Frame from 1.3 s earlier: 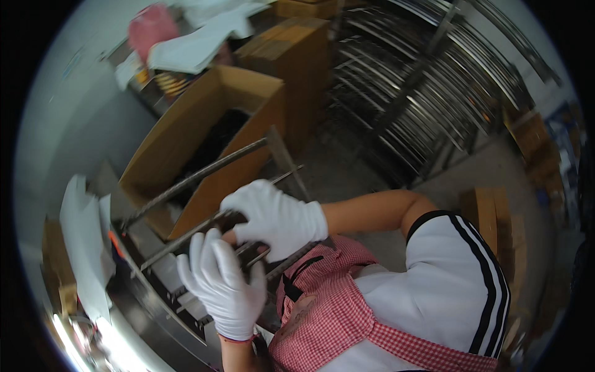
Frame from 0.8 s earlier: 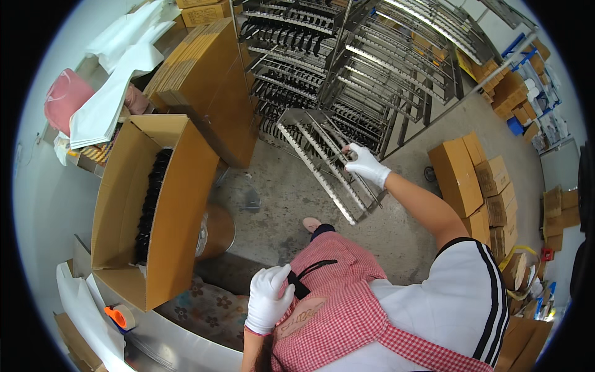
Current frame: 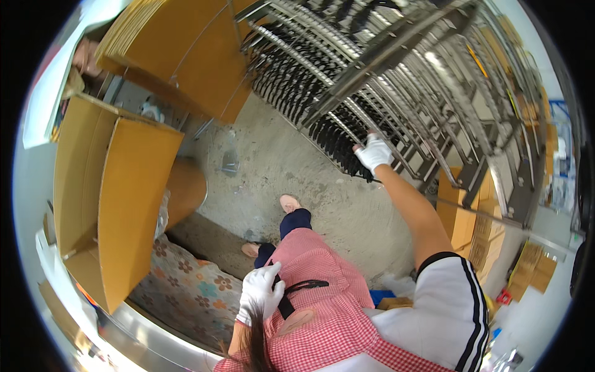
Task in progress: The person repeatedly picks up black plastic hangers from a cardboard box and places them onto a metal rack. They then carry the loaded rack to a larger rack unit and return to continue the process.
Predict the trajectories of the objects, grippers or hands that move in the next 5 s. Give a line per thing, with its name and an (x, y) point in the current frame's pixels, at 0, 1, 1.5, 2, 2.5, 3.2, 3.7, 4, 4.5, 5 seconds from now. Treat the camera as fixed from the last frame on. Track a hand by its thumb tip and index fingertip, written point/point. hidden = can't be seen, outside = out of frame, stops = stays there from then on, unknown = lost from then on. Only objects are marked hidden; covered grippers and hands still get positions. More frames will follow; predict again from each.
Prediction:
metal rack loaded with black plastic pieces: hidden (143, 292) outside outside (204, 336) (203, 360) stops
left hand: (281, 283)/(277, 264) outside/(116, 366) outside outside (237, 344)/(234, 343) outside outside outside outside outside
right hand: (358, 145)/(368, 129) (199, 340)/(190, 340) outside outside (196, 334)/(194, 328) outside (198, 371)/outside outside outside outside

